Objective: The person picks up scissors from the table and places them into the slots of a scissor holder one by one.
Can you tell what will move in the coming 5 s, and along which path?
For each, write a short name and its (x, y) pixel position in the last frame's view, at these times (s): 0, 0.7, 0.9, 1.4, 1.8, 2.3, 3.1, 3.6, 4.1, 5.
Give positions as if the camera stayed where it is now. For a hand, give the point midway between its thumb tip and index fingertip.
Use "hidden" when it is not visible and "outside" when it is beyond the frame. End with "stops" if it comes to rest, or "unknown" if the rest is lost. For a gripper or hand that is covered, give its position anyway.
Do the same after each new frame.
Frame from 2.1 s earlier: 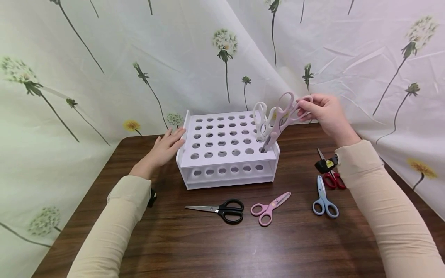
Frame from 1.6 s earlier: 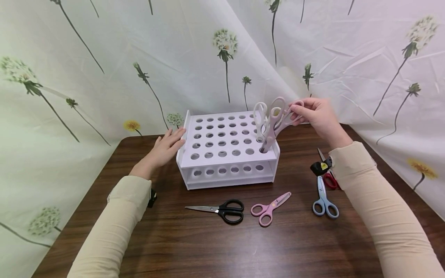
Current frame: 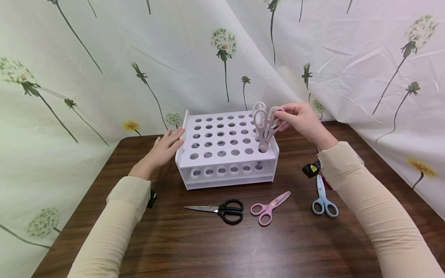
right hand: (264, 115) (265, 115) (268, 114) (283, 112) (297, 114) (307, 117) (314, 129) (316, 141) (318, 149) (319, 159)

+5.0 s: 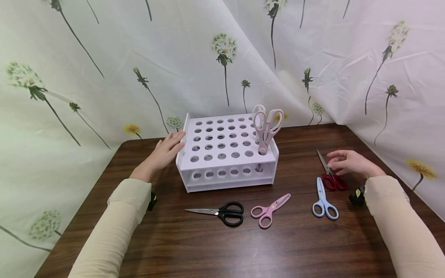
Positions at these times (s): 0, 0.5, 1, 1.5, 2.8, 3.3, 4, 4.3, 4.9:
red-handled scissors: (330, 173) (330, 173) (330, 173) (329, 174) (331, 158) (331, 148) (329, 139) (327, 132) (326, 120)
right hand: (319, 161) (320, 167) (319, 170) (319, 173) (320, 158) (319, 150) (317, 139) (315, 132) (314, 123)

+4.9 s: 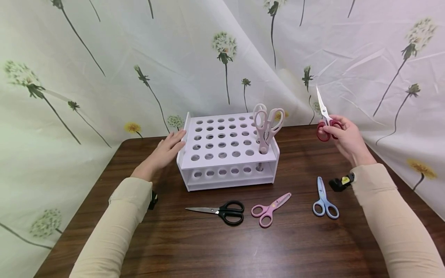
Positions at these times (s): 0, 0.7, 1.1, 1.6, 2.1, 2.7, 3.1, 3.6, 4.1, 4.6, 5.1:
red-handled scissors: (327, 120) (323, 111) (318, 106) (311, 102) (306, 100) (298, 101) (290, 105) (284, 113) (280, 119) (278, 125) (276, 129)
right hand: (315, 122) (311, 113) (310, 108) (306, 105) (304, 102) (298, 99) (293, 101) (287, 107) (283, 112) (279, 113) (277, 114)

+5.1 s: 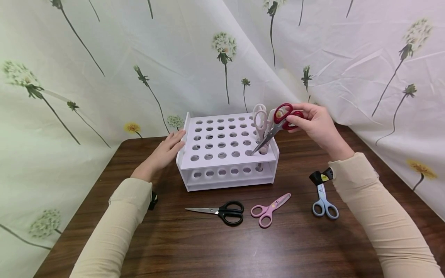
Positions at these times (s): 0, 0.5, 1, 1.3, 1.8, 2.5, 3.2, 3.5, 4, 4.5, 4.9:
red-handled scissors: (275, 129) (271, 129) (267, 131) (264, 132) (260, 136) (254, 139) (252, 142) (252, 142) (256, 145) stops
right hand: (276, 114) (273, 113) (266, 116) (262, 118) (257, 123) (249, 129) (248, 134) (249, 134) (258, 133) (268, 132) (278, 133)

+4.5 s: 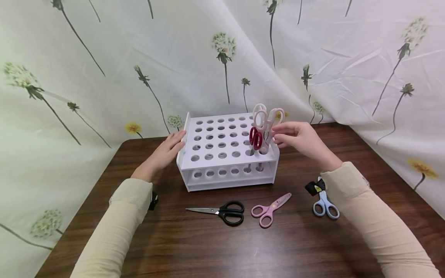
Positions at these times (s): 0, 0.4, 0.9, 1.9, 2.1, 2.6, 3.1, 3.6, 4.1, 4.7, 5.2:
right hand: (264, 133) (275, 134) (285, 139) (300, 153) (302, 158) (307, 172) (310, 182) (309, 185) (309, 189) (311, 193) (315, 193)

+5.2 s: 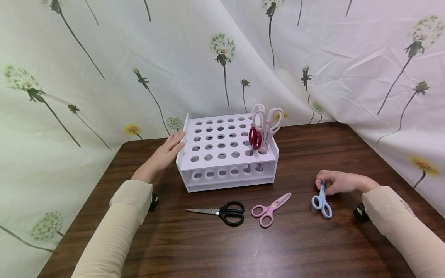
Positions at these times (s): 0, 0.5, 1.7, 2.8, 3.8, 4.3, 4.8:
light blue scissors: (323, 198) (317, 191) (306, 163) (302, 142) (292, 123) (286, 118) (278, 114)
right hand: (314, 192) (308, 189) (299, 170) (291, 149) (282, 125) (278, 117) (269, 113)

